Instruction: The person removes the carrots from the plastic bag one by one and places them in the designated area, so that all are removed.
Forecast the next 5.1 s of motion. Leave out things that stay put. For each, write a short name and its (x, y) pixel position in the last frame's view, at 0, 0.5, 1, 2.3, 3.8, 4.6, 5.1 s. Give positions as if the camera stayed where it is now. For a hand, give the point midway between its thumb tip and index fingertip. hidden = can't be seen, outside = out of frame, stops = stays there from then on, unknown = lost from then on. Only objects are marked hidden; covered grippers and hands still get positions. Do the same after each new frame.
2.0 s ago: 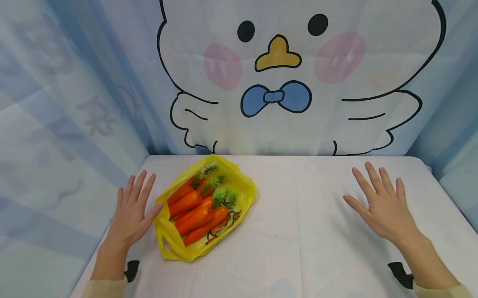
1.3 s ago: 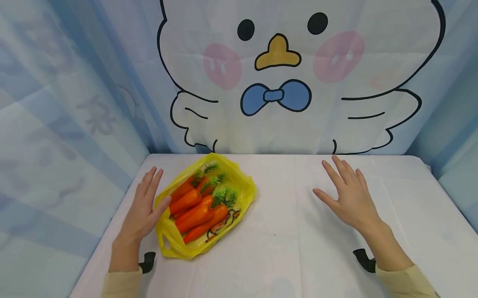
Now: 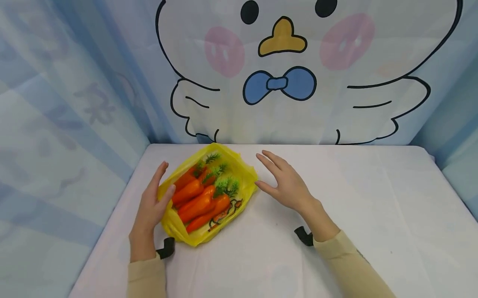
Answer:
orange carrot with green top: (198, 208) (198, 208) (198, 208) (197, 209) (247, 169) (284, 157) (288, 159)
right hand: (258, 169) (230, 175) (200, 192) (202, 205) (257, 169) (293, 159) (297, 159)

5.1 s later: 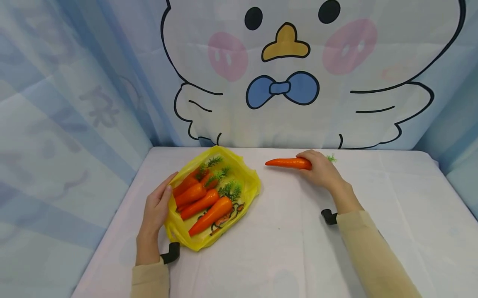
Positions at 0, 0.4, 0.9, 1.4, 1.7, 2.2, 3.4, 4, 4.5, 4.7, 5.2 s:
right hand: (300, 163) (299, 164) (300, 165) (300, 164) (300, 166) (300, 163) (289, 159) (270, 165) (252, 172) (245, 175) (229, 185)

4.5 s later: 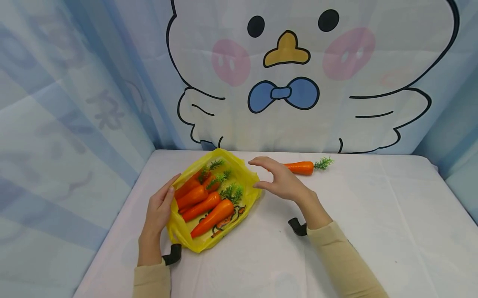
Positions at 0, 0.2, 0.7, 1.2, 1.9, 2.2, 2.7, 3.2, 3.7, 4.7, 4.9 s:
right hand: (253, 174) (247, 178) (231, 187) (221, 196) (218, 203) (219, 204) (220, 208) (222, 210) unknown

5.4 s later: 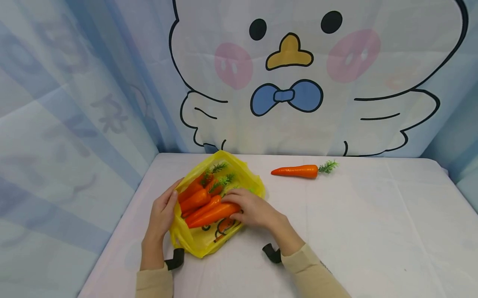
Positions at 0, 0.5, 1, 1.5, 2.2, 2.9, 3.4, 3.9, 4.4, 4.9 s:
orange carrot with green top: (215, 214) (216, 211) (217, 210) (225, 201) (242, 189) (253, 185) (264, 187) (273, 185) (281, 184) (289, 181)
right hand: (227, 209) (231, 205) (233, 203) (239, 197) (254, 187) (264, 185) (273, 186) (283, 184) (290, 183) (297, 180)

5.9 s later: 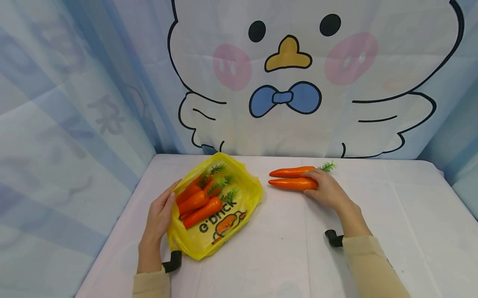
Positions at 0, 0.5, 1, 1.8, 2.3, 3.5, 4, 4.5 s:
right hand: (304, 183) (303, 185) (307, 184) (306, 184) (306, 183) (284, 178) (271, 179) (257, 180)

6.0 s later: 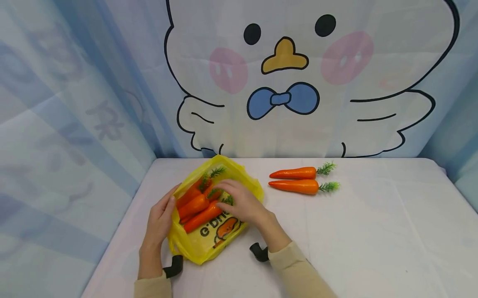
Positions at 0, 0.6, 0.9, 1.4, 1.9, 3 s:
right hand: (216, 196) (211, 204) (211, 206) (212, 210) (212, 215) (219, 216)

